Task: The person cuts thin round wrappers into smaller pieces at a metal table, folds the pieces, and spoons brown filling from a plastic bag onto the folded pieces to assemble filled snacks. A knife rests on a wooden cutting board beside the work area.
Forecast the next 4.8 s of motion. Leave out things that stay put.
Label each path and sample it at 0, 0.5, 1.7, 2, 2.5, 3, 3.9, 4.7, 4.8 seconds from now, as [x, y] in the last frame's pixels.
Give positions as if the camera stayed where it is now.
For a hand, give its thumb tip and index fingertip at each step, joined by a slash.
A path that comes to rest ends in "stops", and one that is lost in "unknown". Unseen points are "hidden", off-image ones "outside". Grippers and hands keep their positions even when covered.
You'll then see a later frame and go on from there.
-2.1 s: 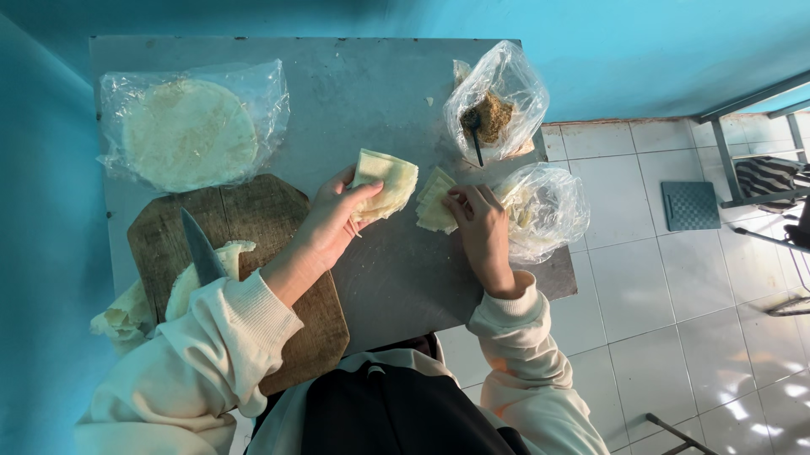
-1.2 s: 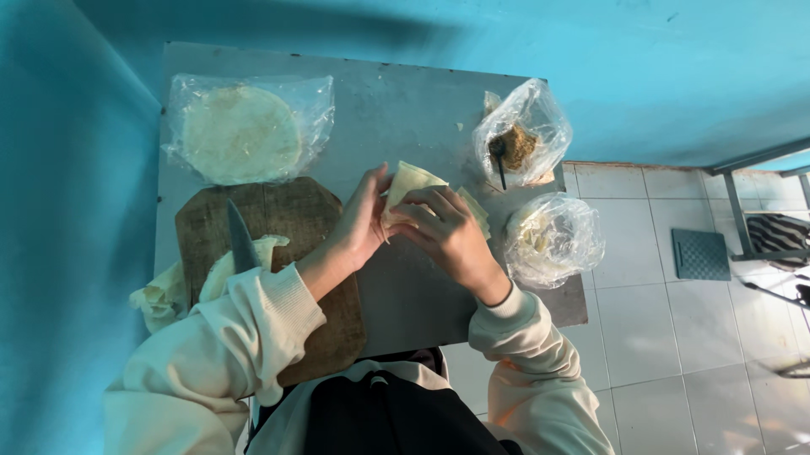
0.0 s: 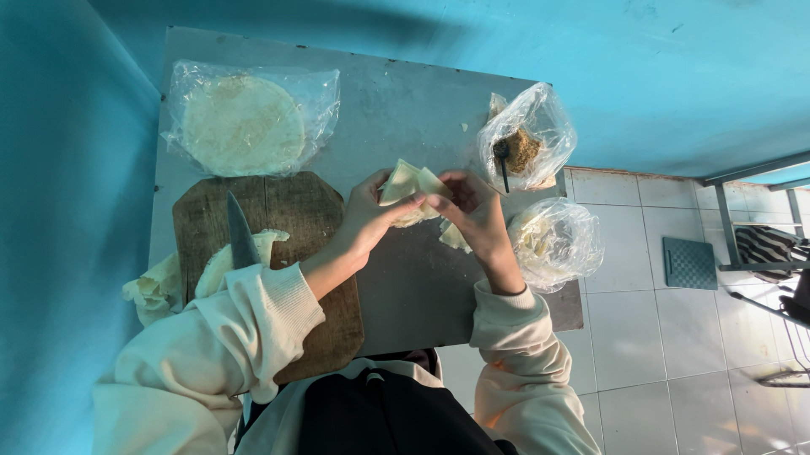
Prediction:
stack of cut wrapper pieces: [404, 192] [411, 197] [415, 197] [414, 196] [416, 196] [423, 199] [415, 208] stops
thin pale wrapper piece: [432, 186] [494, 207] [470, 237] [469, 237] [468, 236] hidden hidden hidden hidden
left hand: [421, 196]/[415, 178] [406, 186]/[411, 182] [408, 185]/[414, 183] [407, 185]/[415, 183] [409, 184]/[415, 181] [402, 170]/[423, 184] [405, 178]/[419, 190] [408, 188]/[421, 193] [410, 191]/[423, 190]
right hand: [435, 200]/[439, 181] [498, 211]/[502, 206] [480, 232]/[489, 226] [481, 232]/[488, 226] [487, 246]/[483, 225] [429, 212]/[435, 192] [448, 196]/[451, 187] [440, 210]/[445, 200] [433, 211]/[441, 197]

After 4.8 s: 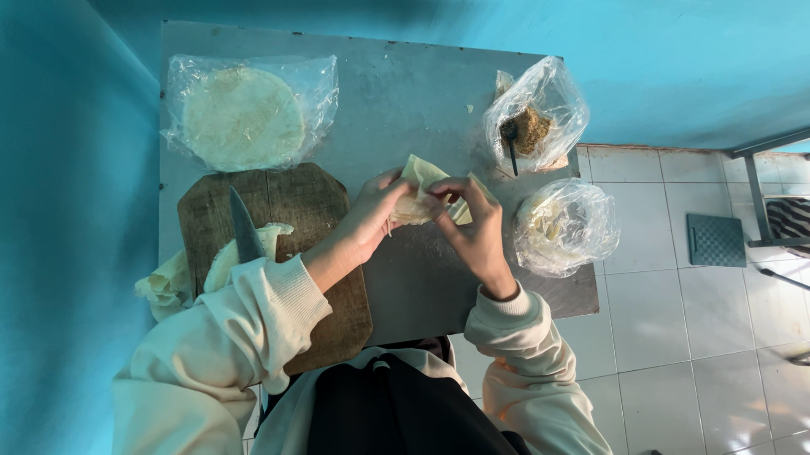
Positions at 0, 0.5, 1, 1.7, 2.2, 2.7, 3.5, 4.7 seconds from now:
stack of cut wrapper pieces: [415, 197] [413, 187] [402, 169] [404, 173] [404, 174] [409, 172] stops
torn pale wrapper piece: [428, 178] [425, 179] [438, 175] [457, 173] [442, 178] [442, 181] [448, 180] [165, 300]
left hand: [408, 181]/[422, 179] [413, 185]/[423, 178] [390, 162]/[399, 150] [390, 165]/[400, 152] [398, 166]/[407, 156] [425, 190]/[415, 166] [422, 191]/[415, 159] [419, 180]/[417, 151]
right hand: [431, 202]/[439, 187] [418, 202]/[422, 183] [443, 192]/[449, 181] [467, 184]/[480, 165] [449, 199]/[459, 162] [452, 189]/[461, 162] [465, 187]/[474, 167] [193, 285]/[177, 276]

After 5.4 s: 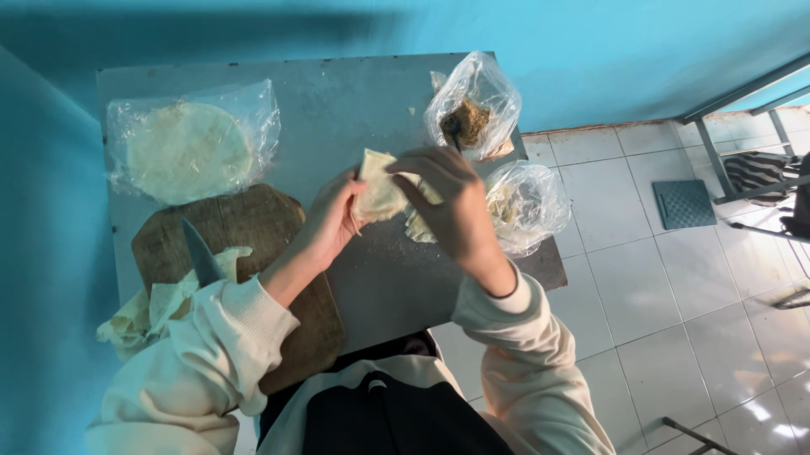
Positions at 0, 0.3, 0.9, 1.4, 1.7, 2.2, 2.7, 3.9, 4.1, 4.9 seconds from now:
stack of cut wrapper pieces: [381, 186] [393, 192] [392, 184] [387, 187] [379, 188] [370, 186] [364, 179] [365, 190] stops
thin pale wrapper piece: hidden hidden hidden hidden [397, 179] [405, 185] [417, 185] [429, 231] stops
left hand: [360, 181]/[377, 170] [369, 187]/[390, 175] [370, 186]/[389, 175] [366, 184]/[384, 173] [375, 186]/[384, 169] [381, 194]/[375, 169] [366, 181]/[356, 154] [362, 185]/[343, 153] stops
right hand: [396, 187]/[392, 167] [394, 223]/[398, 198] [373, 219]/[377, 202] [381, 201]/[385, 187] [415, 183]/[410, 172] [409, 188]/[409, 169] [437, 178]/[429, 168] [433, 225]/[443, 205] [434, 223]/[447, 200] [437, 217]/[435, 207]

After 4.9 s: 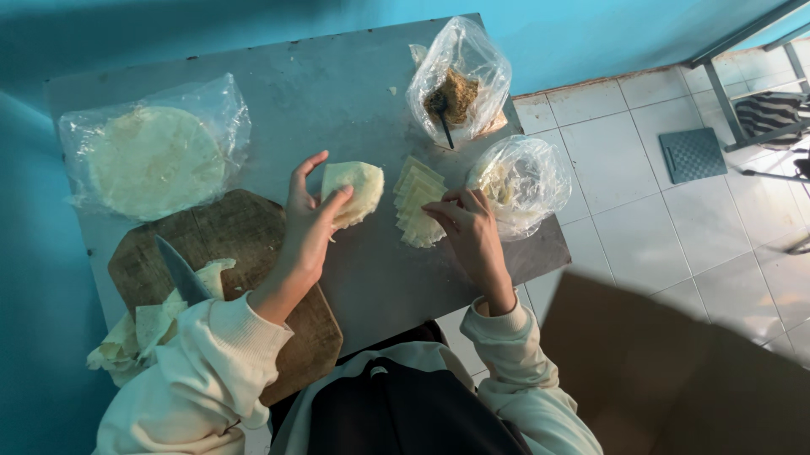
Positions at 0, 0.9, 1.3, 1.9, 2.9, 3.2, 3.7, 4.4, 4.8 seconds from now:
stack of cut wrapper pieces: [353, 192] [359, 188] [359, 187] [363, 183] [371, 180] [374, 182] [363, 185] [373, 194] [370, 196]
thin pale wrapper piece: hidden hidden hidden hidden hidden [384, 185] [395, 204] [450, 218] [449, 244]
left hand: [348, 190]/[324, 154] [323, 174]/[336, 145] [322, 174]/[334, 143] [338, 187]/[328, 140] [354, 195]/[326, 136] [372, 209]/[332, 144] [341, 187]/[295, 132] [340, 188]/[328, 137] [345, 188]/[333, 140]
right hand: [432, 213]/[429, 203] [350, 226]/[348, 206] [349, 215]/[356, 201] [362, 206]/[366, 198] [380, 199]/[380, 190] [376, 200]/[380, 192] [407, 204]/[410, 206] [474, 208]/[468, 197] [461, 233]/[457, 222]

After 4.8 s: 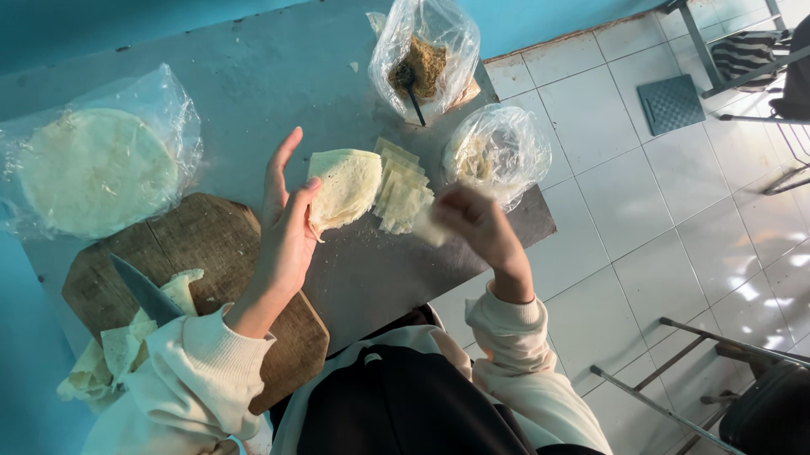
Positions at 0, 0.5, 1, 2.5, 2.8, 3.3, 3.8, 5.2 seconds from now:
thin pale wrapper piece: [432, 226] [406, 222] [405, 217] hidden hidden hidden hidden [410, 215]
thin pale wrapper piece: hidden hidden hidden hidden hidden hidden [369, 187] [422, 238]
left hand: [315, 182]/[296, 130] [318, 183]/[300, 131] [318, 180]/[299, 127] [270, 199]/[298, 133] [269, 206]/[298, 134] [319, 205]/[297, 136] [335, 199]/[290, 137] [315, 182]/[271, 132]
right hand: [444, 213]/[438, 203] [409, 208]/[415, 199] [411, 201]/[417, 194] [331, 221]/[352, 206] [332, 219]/[353, 200] [346, 215]/[360, 198] [363, 210]/[372, 187] [435, 229]/[435, 214]

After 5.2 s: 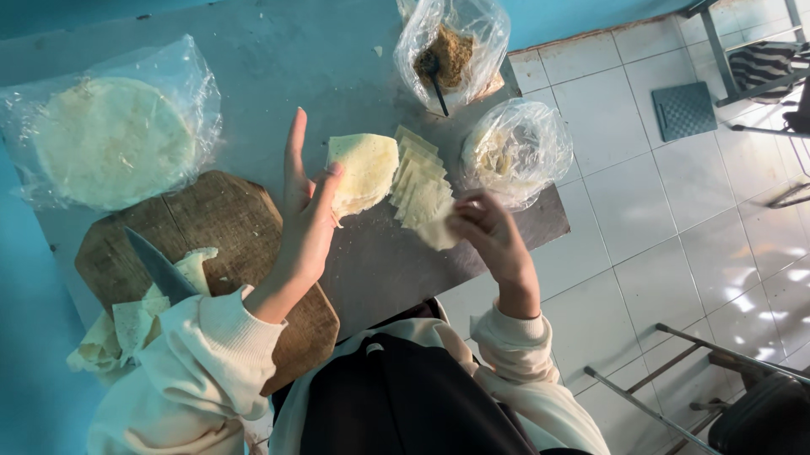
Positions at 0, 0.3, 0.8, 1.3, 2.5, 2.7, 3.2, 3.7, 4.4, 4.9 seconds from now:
stack of cut wrapper pieces: [361, 172] [361, 169] [361, 169] [362, 169] [378, 175] [376, 175] [370, 178] [372, 176] [364, 181] [363, 180]
thin pale wrapper piece: hidden hidden hidden hidden hidden [383, 170] [381, 175] [385, 199] [434, 247] [436, 239]
left hand: [339, 166]/[297, 112] [337, 166]/[294, 110] [337, 165]/[296, 107] [338, 166]/[301, 109] [337, 177]/[323, 116] [346, 182]/[325, 117] [371, 191]/[324, 121] [382, 196]/[332, 121] [360, 179]/[324, 126] [359, 177]/[323, 126]
right hand: [452, 222]/[453, 207] [430, 222]/[432, 214] [433, 208]/[443, 192] [431, 209]/[443, 186] [362, 208]/[368, 193] [373, 202]/[376, 189] [390, 204]/[389, 195] [390, 201]/[410, 180] [442, 239]/[445, 227] [444, 227]/[454, 218]

